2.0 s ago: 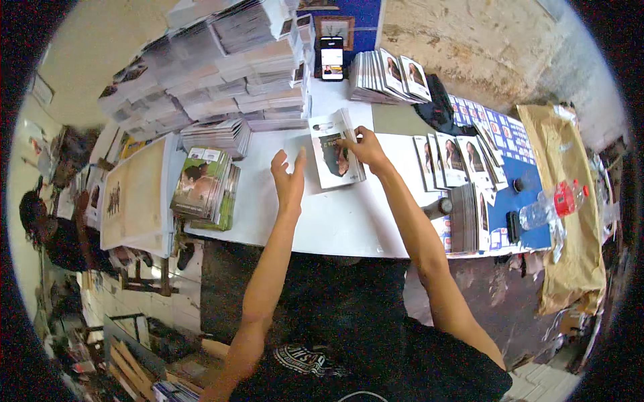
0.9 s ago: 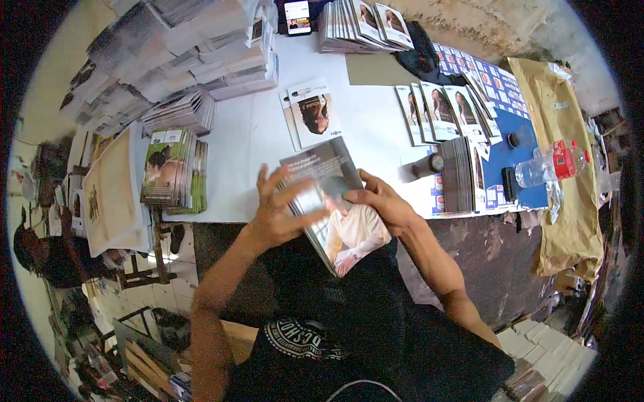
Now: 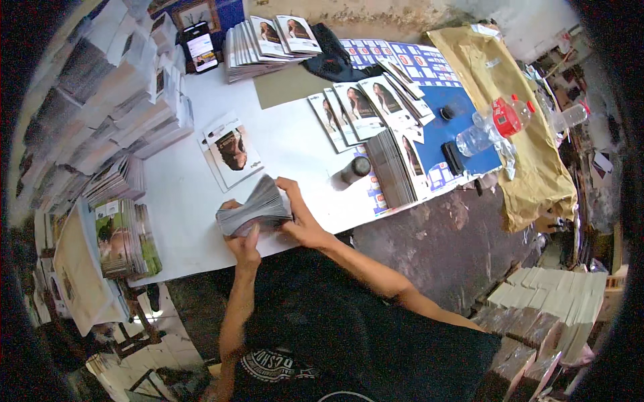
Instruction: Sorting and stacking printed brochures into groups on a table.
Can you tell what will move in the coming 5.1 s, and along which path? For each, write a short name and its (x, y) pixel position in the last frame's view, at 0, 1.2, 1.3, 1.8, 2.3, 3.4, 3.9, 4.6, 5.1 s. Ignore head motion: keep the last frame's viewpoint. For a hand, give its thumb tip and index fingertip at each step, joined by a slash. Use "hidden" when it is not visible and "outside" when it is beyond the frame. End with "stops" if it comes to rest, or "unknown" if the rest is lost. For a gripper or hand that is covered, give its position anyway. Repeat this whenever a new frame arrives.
stack of white brochures with portrait cover: (256, 212) (275, 219) (276, 218) (276, 212) (275, 213) (235, 230) (240, 244) (243, 239) (240, 235)
left hand: (256, 223)/(238, 203) (271, 241)/(245, 219) (275, 243)/(248, 218) (270, 229)/(256, 213) (277, 237)/(250, 217) (216, 206)/(192, 196) (226, 215)/(195, 197) (218, 208)/(194, 197) (216, 207)/(192, 197)
right hand: (281, 227)/(277, 175) (297, 231)/(285, 191) (297, 232)/(284, 194) (295, 229)/(289, 195) (296, 233)/(290, 196) (240, 227)/(250, 217) (204, 227)/(201, 194) (273, 215)/(272, 187) (288, 208)/(288, 192)

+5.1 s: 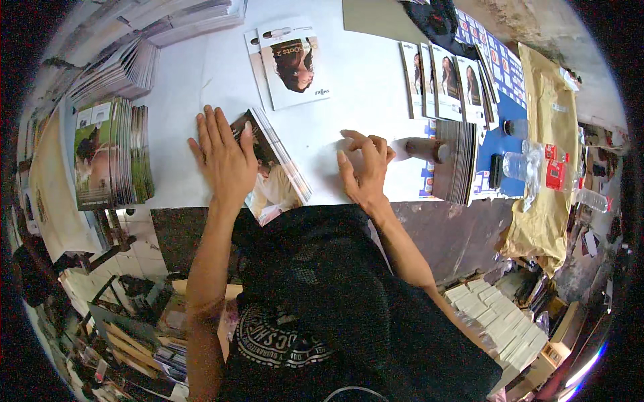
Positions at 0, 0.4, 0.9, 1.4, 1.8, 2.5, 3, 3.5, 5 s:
stack of white brochures with portrait cover: (268, 169) (262, 148) (256, 123) (272, 192) (271, 192) (260, 170) (251, 159) (250, 160) (286, 139)
right hand: (339, 156)/(346, 138) (343, 151)/(349, 136) (213, 197)/(196, 130) (221, 170)/(214, 108) (242, 171)/(244, 113) (266, 160)/(258, 126) (269, 159)/(255, 128) (268, 157)/(256, 127) (313, 168)/(307, 142)

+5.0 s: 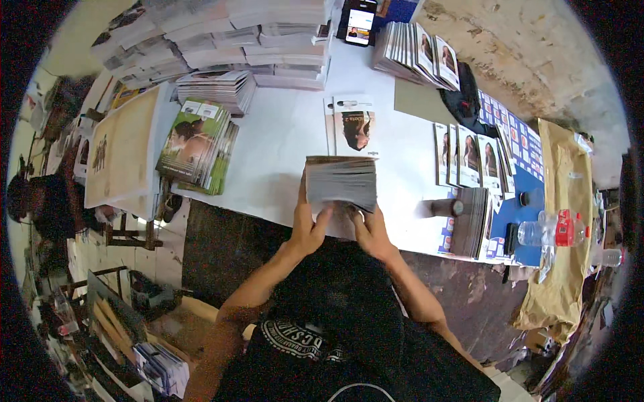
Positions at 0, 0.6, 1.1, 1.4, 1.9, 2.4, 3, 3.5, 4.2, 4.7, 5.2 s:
stack of white brochures with portrait cover: (341, 183) (343, 195) (339, 188) (357, 189) (346, 194) (350, 189) (347, 186) (343, 184) (336, 199) (358, 230) (352, 167)
left hand: (331, 208)/(313, 174) (328, 206)/(320, 187) (319, 194)/(317, 179) (336, 199)/(325, 181) (327, 206)/(313, 180) (332, 213)/(321, 183) (330, 208)/(319, 180) (331, 208)/(325, 193) (322, 191)/(324, 183) (331, 237)/(341, 236) (335, 189)/(331, 167)
right hand: (357, 210)/(356, 189) (354, 211)/(356, 196) (375, 222)/(398, 191) (356, 214)/(370, 178) (362, 219)/(371, 180) (362, 213)/(358, 199) (362, 223)/(369, 184) (360, 220)/(372, 179) (354, 200)/(362, 199) (403, 194)/(362, 210) (371, 193)/(373, 176)

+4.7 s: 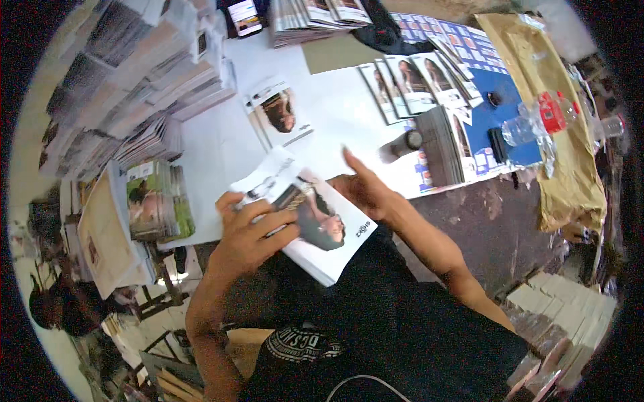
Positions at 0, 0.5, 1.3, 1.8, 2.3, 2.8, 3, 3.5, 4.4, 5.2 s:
stack of white brochures with portrait cover: (307, 214) (280, 155) (311, 175) (483, 123) (442, 135) (457, 173) (452, 201) (267, 170) (272, 169) (265, 185)
thick stack of white brochures with dark spines: (445, 146) (445, 146) (445, 146) (445, 146) (423, 132) hidden hidden hidden hidden hidden
left hand: (284, 233)/(290, 229) (275, 184)/(264, 164) (285, 194)/(269, 175) (493, 130)/(475, 116) (455, 142)/(427, 146) (459, 179)/(436, 160) (441, 216)/(426, 179) (269, 204)/(226, 177) (284, 213)/(232, 175) (278, 209)/(248, 187)
right hand: (337, 157)/(306, 192) (310, 171)/(306, 152) (330, 192)/(336, 140) (494, 124)/(484, 126) (451, 134)/(456, 141) (471, 174)/(466, 169) (455, 218)/(460, 200) (290, 193)/(276, 157) (327, 163)/(297, 155) (264, 118)/(259, 150)

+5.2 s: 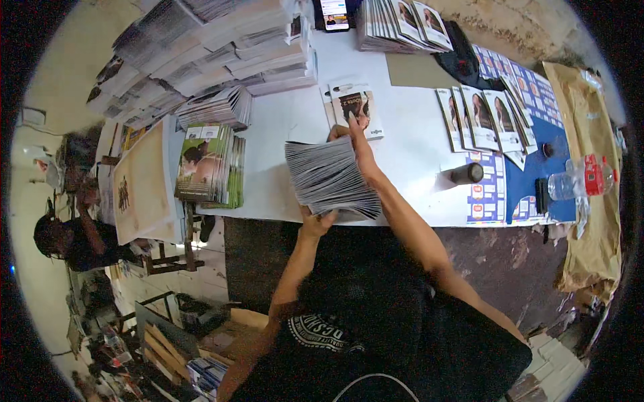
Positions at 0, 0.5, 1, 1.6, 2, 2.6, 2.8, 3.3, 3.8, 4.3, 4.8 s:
stack of white brochures with portrait cover: (330, 178) (314, 165) (316, 175) (312, 170) (327, 180) (355, 181) (360, 183) (377, 171) (328, 147) (332, 149) (322, 146)
left hand: (334, 204)/(310, 176) (313, 196)/(298, 182) (316, 200)/(310, 189) (315, 190)/(310, 177) (329, 208)/(326, 196) (359, 196)/(345, 153) (366, 196)/(352, 150) (365, 192)/(338, 162) (327, 187)/(282, 160) (324, 191)/(286, 162) (316, 187)/(278, 160)
right hand: (349, 115)/(336, 144) (365, 152)/(341, 137) (343, 224)/(366, 145) (339, 188)/(352, 150) (358, 203)/(374, 147) (510, 202)/(478, 125) (446, 165)/(382, 74) (374, 212)/(380, 174) (354, 177)/(351, 165) (344, 190)/(342, 178) (336, 183)/(336, 168)

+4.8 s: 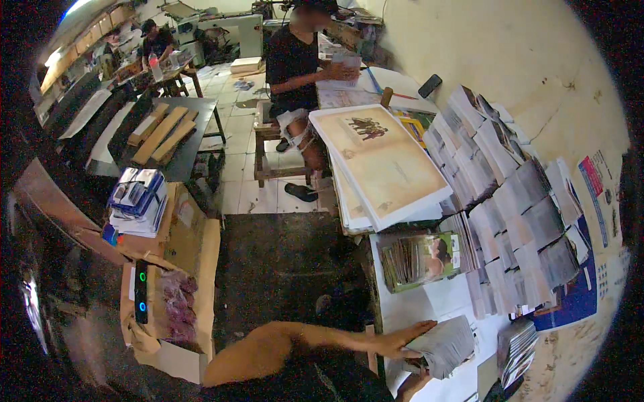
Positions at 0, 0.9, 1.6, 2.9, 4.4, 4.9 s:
left hand: (418, 355)/(432, 319) (412, 350)/(426, 320) (427, 343)/(444, 327) (415, 346)/(439, 331) (431, 356)/(442, 339) (423, 345)/(431, 331)
right hand: (409, 358)/(418, 353) (417, 356)/(429, 347) (402, 371)/(399, 363) unknown

